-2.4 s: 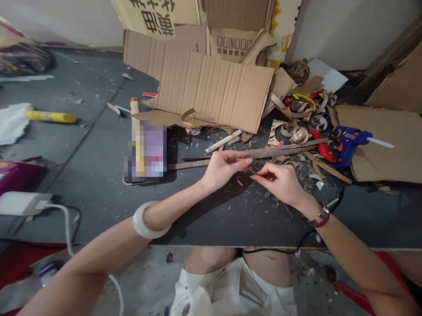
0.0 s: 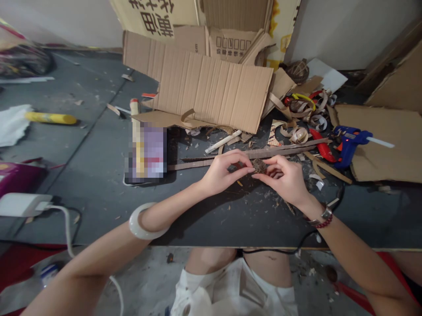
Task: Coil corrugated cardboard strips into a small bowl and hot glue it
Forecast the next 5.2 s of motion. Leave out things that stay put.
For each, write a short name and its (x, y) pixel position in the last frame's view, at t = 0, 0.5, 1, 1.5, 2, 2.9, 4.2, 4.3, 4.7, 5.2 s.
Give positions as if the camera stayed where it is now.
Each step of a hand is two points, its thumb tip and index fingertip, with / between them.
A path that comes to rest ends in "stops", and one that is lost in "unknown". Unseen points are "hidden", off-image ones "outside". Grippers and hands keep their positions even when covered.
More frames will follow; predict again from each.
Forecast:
coiled corrugated cardboard roll: (259, 166) (263, 163) (255, 172) (256, 169) (254, 170) (252, 172) (253, 170) stops
left hand: (253, 169)/(251, 170) (244, 150)/(240, 164) (259, 177)/(258, 168) (253, 175)/(258, 165) (257, 179)/(259, 168) (255, 182)/(259, 172) (255, 177)/(260, 167) (255, 177)/(259, 168) (184, 135)/(182, 132) (133, 144)/(135, 128)
right hand: (254, 177)/(264, 167) (257, 173)/(271, 164) (252, 182)/(262, 176) (256, 179)/(254, 161) (257, 177)/(257, 168) (257, 182)/(249, 162) (259, 179)/(252, 162) (259, 178)/(252, 163) (259, 176)/(257, 161) (258, 176)/(257, 162)

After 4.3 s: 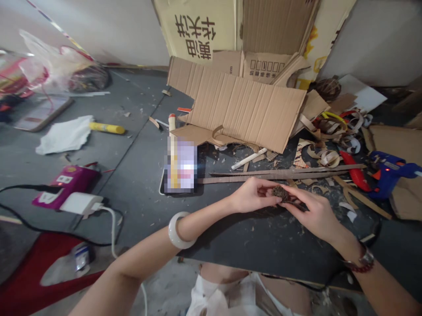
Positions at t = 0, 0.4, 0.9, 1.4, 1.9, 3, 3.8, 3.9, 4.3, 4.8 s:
left hand: (284, 202)/(286, 191) (220, 156)/(216, 151) (170, 156)/(172, 141) (276, 199)/(274, 182) (288, 200)/(281, 185) (285, 209)/(286, 191) (282, 206)/(285, 188) (284, 210)/(285, 191) (285, 215)/(283, 196) (283, 215)/(283, 195)
right hand: (286, 203)/(280, 186) (287, 200)/(286, 184) (286, 200)/(285, 185) (283, 205)/(285, 191) (284, 199)/(288, 189) (287, 204)/(284, 189) (286, 206)/(279, 187) (286, 205)/(281, 189) (281, 210)/(280, 198) (284, 209)/(277, 195)

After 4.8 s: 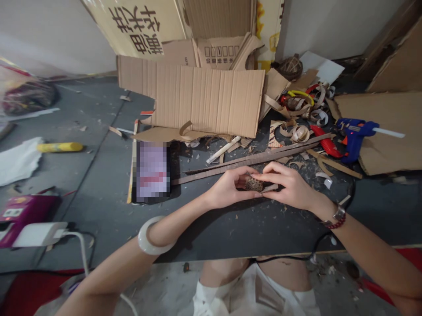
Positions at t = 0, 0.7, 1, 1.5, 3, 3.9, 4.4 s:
coiled corrugated cardboard roll: (254, 183) (254, 186) (256, 187) (257, 187) (265, 179) stops
blue hot glue gun: (356, 133) (356, 133) (356, 133) (356, 133) (356, 133) (333, 137) (307, 158)
left hand: (260, 196)/(259, 178) (261, 199)/(261, 177) (260, 201)/(262, 180) (262, 200)/(262, 180) (255, 183)/(260, 178) stops
right hand: (262, 191)/(252, 178) (261, 194)/(249, 182) (260, 194)/(257, 184) (263, 195)/(252, 181) (349, 144)/(365, 151) (321, 152)/(329, 151) (302, 167)/(312, 168)

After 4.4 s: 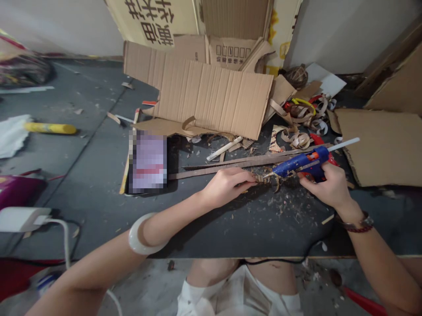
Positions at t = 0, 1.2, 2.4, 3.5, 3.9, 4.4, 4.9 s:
blue hot glue gun: (306, 164) (386, 134) (358, 146) (357, 153) stops
long corrugated cardboard strip: (243, 164) (243, 164) (243, 164) (243, 164) (245, 165) (247, 127) (258, 142)
left hand: (254, 184)/(255, 184) (254, 184)/(255, 185) (255, 184)/(256, 185) (254, 185)/(255, 186) (255, 187)/(256, 188) (254, 187)/(256, 189) (256, 191)/(259, 192)
right hand: (300, 173)/(310, 175) (363, 147)/(385, 137) (345, 155)/(358, 153) (296, 166)/(291, 160) (264, 159)/(266, 162) (276, 129)/(275, 128) (250, 150)/(244, 146)

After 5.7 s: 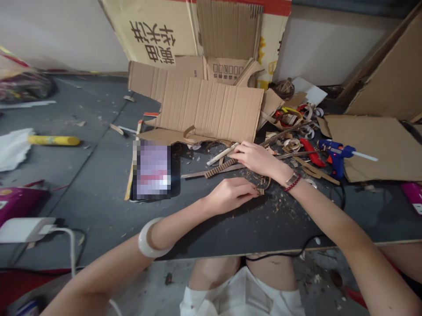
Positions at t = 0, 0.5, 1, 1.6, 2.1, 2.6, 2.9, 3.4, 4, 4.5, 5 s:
coiled corrugated cardboard roll: (262, 189) (262, 190) (261, 190) (261, 190) (262, 190) (261, 189) (259, 182) (251, 181) stops
long corrugated cardboard strip: (267, 142) (280, 133) (285, 130) (320, 130) (310, 159) (300, 187) (321, 177) (313, 183) stops
left hand: (256, 195)/(259, 197) (256, 196)/(259, 198) (256, 196)/(258, 197) (256, 197)/(258, 199) (256, 197)/(258, 198) (255, 196)/(258, 197) (251, 189)/(251, 189) (248, 186)/(247, 185) (248, 186)/(246, 184) stops
right hand: (239, 159)/(231, 160) (256, 153)/(247, 152) (241, 161)/(238, 162) (265, 113)/(255, 118) unknown

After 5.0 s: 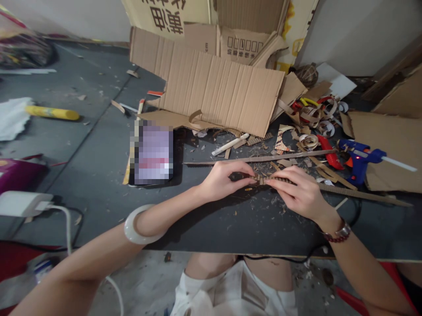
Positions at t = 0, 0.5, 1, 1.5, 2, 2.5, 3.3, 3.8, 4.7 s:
right hand: (278, 186)/(264, 183) (281, 184)/(265, 179) (279, 183)/(263, 178) (281, 180)/(265, 174) (279, 184)/(264, 179) stops

